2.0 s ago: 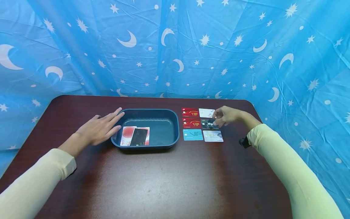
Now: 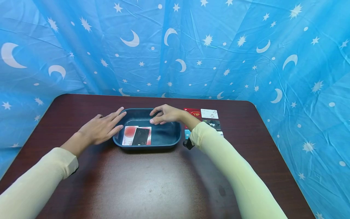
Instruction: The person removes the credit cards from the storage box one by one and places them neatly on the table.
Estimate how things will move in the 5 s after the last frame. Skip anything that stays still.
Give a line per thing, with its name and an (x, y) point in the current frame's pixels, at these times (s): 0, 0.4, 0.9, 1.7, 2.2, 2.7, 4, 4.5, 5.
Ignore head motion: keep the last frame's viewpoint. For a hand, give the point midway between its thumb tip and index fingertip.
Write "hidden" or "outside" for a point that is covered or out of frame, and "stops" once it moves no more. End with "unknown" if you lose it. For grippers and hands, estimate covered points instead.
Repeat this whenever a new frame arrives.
plain black VIP card: (141, 137) (141, 137) (141, 137) (139, 137) (139, 136) (140, 136) (150, 131) (163, 121) (176, 120)
right hand: (146, 119) (143, 123) (138, 126) (136, 127) (137, 126) (138, 127) (149, 124) (163, 114) (179, 114)

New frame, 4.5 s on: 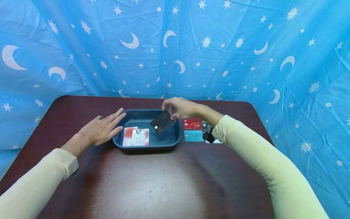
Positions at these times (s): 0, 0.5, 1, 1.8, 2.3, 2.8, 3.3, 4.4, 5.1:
plain black VIP card: (162, 122) (175, 120) (189, 123) (199, 137) (198, 144) (197, 148) (197, 149) (194, 149) (194, 149)
right hand: (162, 115) (178, 115) (191, 118) (202, 134) (200, 141) (199, 145) (199, 146) (192, 129) (165, 119)

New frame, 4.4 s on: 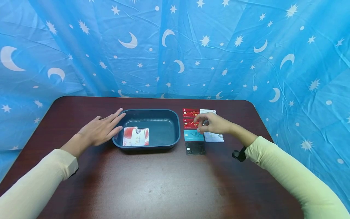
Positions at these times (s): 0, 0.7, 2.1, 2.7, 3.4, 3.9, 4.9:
right hand: (192, 128) (164, 118) (139, 125) (134, 128) stops

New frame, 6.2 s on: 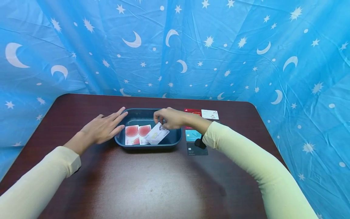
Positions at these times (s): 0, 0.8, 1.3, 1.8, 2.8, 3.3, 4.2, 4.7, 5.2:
white VIP card with gold lettering: (157, 134) (172, 133) (185, 133) (198, 140) (217, 145) (220, 148) stops
right hand: (155, 127) (174, 126) (187, 127) (198, 135) (218, 141) (221, 144) stops

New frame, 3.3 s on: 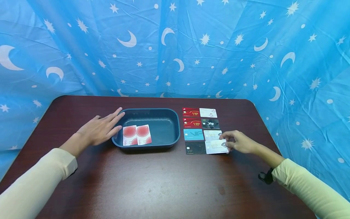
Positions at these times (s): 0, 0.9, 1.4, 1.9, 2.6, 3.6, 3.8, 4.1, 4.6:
right hand: (219, 143) (219, 145) (220, 145) (220, 144) (208, 129) (165, 110) (157, 111) (151, 112) (145, 121)

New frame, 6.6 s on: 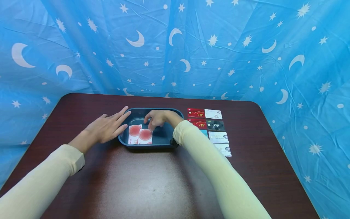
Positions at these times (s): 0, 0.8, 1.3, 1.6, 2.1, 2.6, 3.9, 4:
white card with red circles: (145, 136) (147, 135) (148, 134) (150, 134) (158, 135) (169, 134) (200, 154) (202, 157)
right hand: (142, 127) (142, 127) (143, 126) (147, 127) (157, 130) (169, 129) (203, 150) (205, 153)

